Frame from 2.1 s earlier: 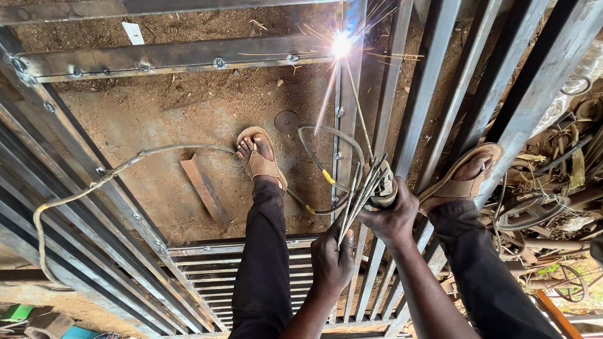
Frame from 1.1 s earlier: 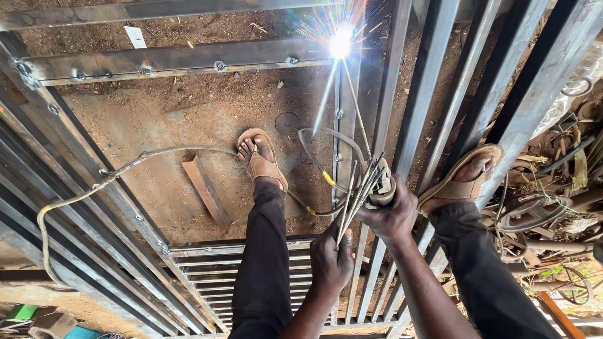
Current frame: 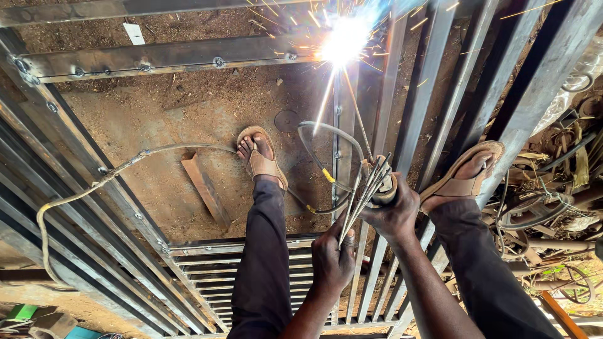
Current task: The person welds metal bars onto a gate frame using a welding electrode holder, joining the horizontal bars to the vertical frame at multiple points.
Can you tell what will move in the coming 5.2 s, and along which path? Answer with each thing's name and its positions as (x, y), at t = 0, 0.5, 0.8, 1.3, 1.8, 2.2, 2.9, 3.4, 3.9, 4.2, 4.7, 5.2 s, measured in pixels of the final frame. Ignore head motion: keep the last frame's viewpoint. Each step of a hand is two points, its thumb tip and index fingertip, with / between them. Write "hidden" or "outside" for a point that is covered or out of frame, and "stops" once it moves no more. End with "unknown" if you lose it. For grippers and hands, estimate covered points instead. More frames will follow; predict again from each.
welding electrode holder with clamped rod: (383, 184) (383, 184) (383, 184) (381, 184) (380, 183) (403, 191) (169, 266) (8, 319) outside outside (135, 329) (140, 319)
bundle of welding rods: (360, 199) (360, 199) (360, 199) (359, 199) (357, 198) (337, 198) (159, 256) (105, 307) (133, 326) (158, 327) (201, 326) (185, 322)
left hand: (352, 227)/(348, 207) (351, 228)/(349, 211) (352, 228)/(350, 208) (351, 227)/(349, 206) (349, 227)/(348, 208) (330, 224)/(336, 225) (180, 278)/(188, 266) (112, 320)/(130, 307) outside/(148, 326) outside/(168, 334) (192, 335)/(195, 330) (183, 338)/(181, 326)
right hand: (356, 201)/(379, 181) (359, 202)/(380, 182) (356, 201)/(380, 181) (357, 201)/(379, 180) (353, 200)/(378, 176) (364, 208)/(391, 187) (174, 301)/(169, 261) outside/(3, 306) outside/(48, 337) outside (158, 334)/(124, 330) (166, 328)/(145, 312)

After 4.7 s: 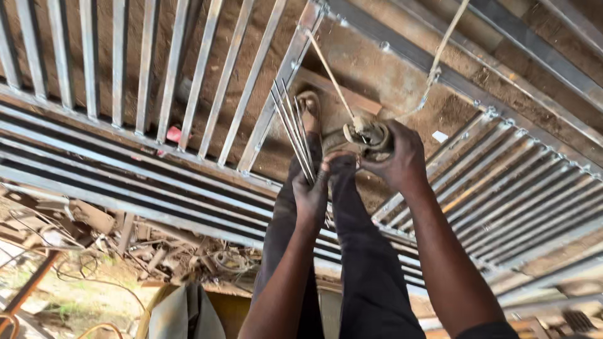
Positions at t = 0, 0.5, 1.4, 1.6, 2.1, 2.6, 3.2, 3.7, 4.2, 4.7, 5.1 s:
welding electrode holder with clamped rod: (371, 137) (356, 102) (365, 87) (367, 85) (365, 83) (369, 84) (373, 80) stops
bundle of welding rods: (298, 139) (298, 105) (328, 103) (328, 103) (330, 102) (336, 101) (337, 100) (339, 101) stops
left hand: (324, 169)/(328, 175) (313, 140)/(318, 133) (349, 128)/(349, 121) (350, 126)/(349, 119) (351, 126)/(350, 116) (356, 126)/(353, 118) (357, 126)/(354, 115) (358, 127)/(356, 116) stops
right hand: (357, 163)/(378, 128) (330, 125)/(353, 100) (344, 107)/(364, 86) (345, 108)/(367, 88) (344, 106)/(365, 85) (348, 106)/(368, 85) (350, 103)/(369, 83) stops

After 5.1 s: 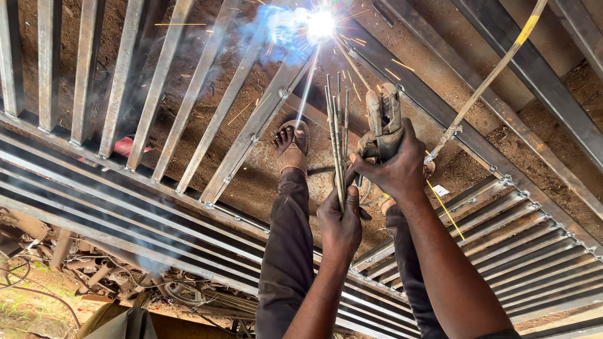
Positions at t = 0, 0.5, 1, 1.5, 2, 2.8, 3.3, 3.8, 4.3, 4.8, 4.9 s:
welding electrode holder with clamped rod: (385, 125) (387, 125) (388, 124) (386, 120) (382, 119) (384, 119) (392, 127) (336, 95) (330, 95) stops
bundle of welding rods: (338, 145) (340, 146) (341, 146) (340, 145) (337, 144) (340, 145) (340, 147) (300, 131) (297, 134) stops
left hand: (357, 186)/(357, 170) (358, 187)/(358, 171) (357, 187)/(358, 168) (358, 186)/(358, 171) (355, 187)/(354, 171) (358, 187)/(358, 170) (357, 190)/(357, 182) (327, 164)/(326, 155) (322, 158)/(320, 144) (321, 159)/(323, 146) (320, 157)/(326, 144)
right hand: (352, 153)/(381, 128) (355, 155)/(383, 131) (355, 155)/(383, 133) (354, 152)/(384, 128) (350, 151)/(379, 125) (353, 150)/(381, 127) (355, 153)/(386, 121) (308, 126)/(338, 98) stops

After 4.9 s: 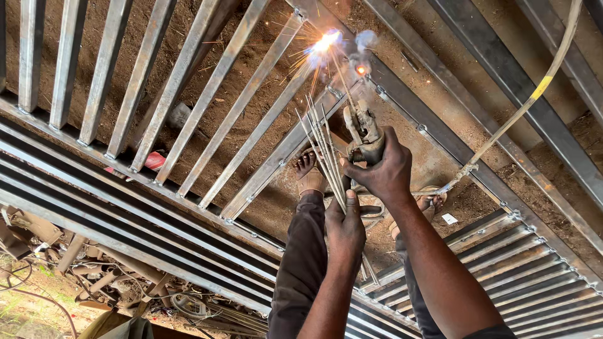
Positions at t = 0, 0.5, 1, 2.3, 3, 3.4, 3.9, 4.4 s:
welding electrode holder with clamped rod: (365, 135) (365, 135) (365, 134) (365, 134) (346, 118) (330, 104) stops
bundle of welding rods: (330, 166) (331, 166) (331, 166) (330, 166) (310, 156) (306, 149) stops
left hand: (354, 191)/(357, 178) (353, 193)/(355, 179) (353, 192)/(358, 183) (352, 192)/(354, 181) (338, 181)/(336, 168) (333, 174)/(340, 175) (333, 174)/(347, 182) (332, 174)/(344, 182)
right hand: (343, 160)/(369, 137) (343, 159)/(372, 138) (343, 159)/(370, 136) (344, 160)/(373, 137) (321, 145)/(349, 116) (306, 129)/(335, 104) (310, 131)/(338, 111) (310, 130)/(336, 110)

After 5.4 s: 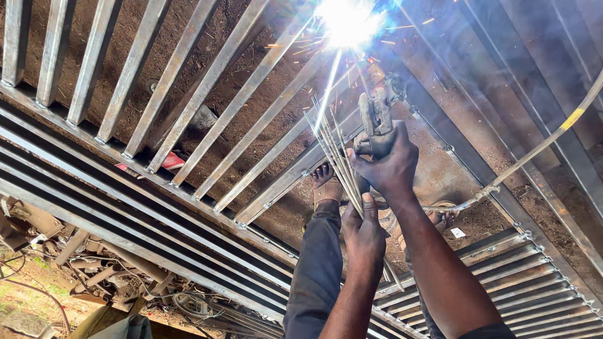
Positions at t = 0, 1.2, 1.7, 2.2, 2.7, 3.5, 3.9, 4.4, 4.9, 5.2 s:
welding electrode holder with clamped rod: (378, 128) (379, 123) (380, 123) (383, 126) (358, 99) (350, 84) stops
bundle of welding rods: (343, 168) (343, 167) (344, 167) (330, 170) (301, 187) (313, 169) stops
left hand: (369, 196)/(378, 198) (371, 195)/(379, 201) (371, 194)/(378, 191) (362, 197)/(369, 200) (327, 201)/(327, 184) (335, 193)/(345, 176) stops
right hand: (349, 150)/(381, 133) (350, 148)/(381, 130) (352, 147)/(381, 129) (349, 150)/(382, 119) (326, 131)/(362, 94) (318, 115)/(356, 87) (317, 115)/(355, 83) (318, 110)/(349, 82) (317, 111)/(347, 83) (318, 112)/(348, 88)

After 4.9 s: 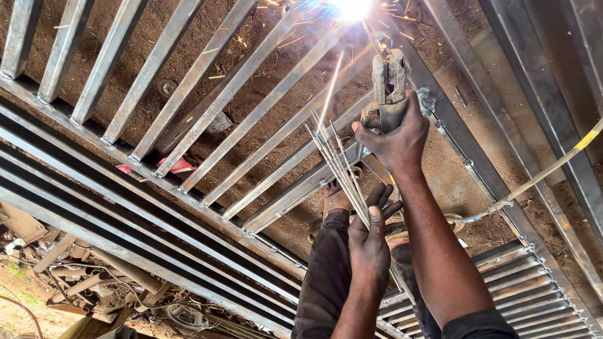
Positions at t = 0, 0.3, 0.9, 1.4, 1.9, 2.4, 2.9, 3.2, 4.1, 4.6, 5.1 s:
welding electrode holder with clamped rod: (389, 92) (390, 94) (394, 93) (394, 94) (394, 93) (392, 92) (403, 140) (392, 175) (310, 238) (444, 141) (374, 98)
bundle of welding rods: (346, 179) (346, 178) (345, 179) (345, 181) (346, 181) (344, 181) (317, 198) (305, 230) (219, 297) (103, 295) (106, 112)
left hand: (375, 205)/(381, 188) (375, 204)/(382, 188) (374, 206)/(381, 189) (374, 208)/(381, 191) (375, 208)/(382, 190) (373, 207)/(380, 190) (351, 220)/(363, 206) (340, 244)/(355, 238) (235, 299)/(250, 293) (141, 293)/(164, 288) (162, 125)/(192, 115)
right hand: (356, 122)/(389, 96) (357, 124)/(389, 101) (359, 123)/(391, 99) (360, 125)/(393, 101) (360, 122)/(393, 94) (358, 125)/(391, 97) (361, 178)/(394, 139) (361, 214)/(389, 174) (313, 273)/(310, 229) (381, 198)/(438, 135) (333, 137)/(384, 85)

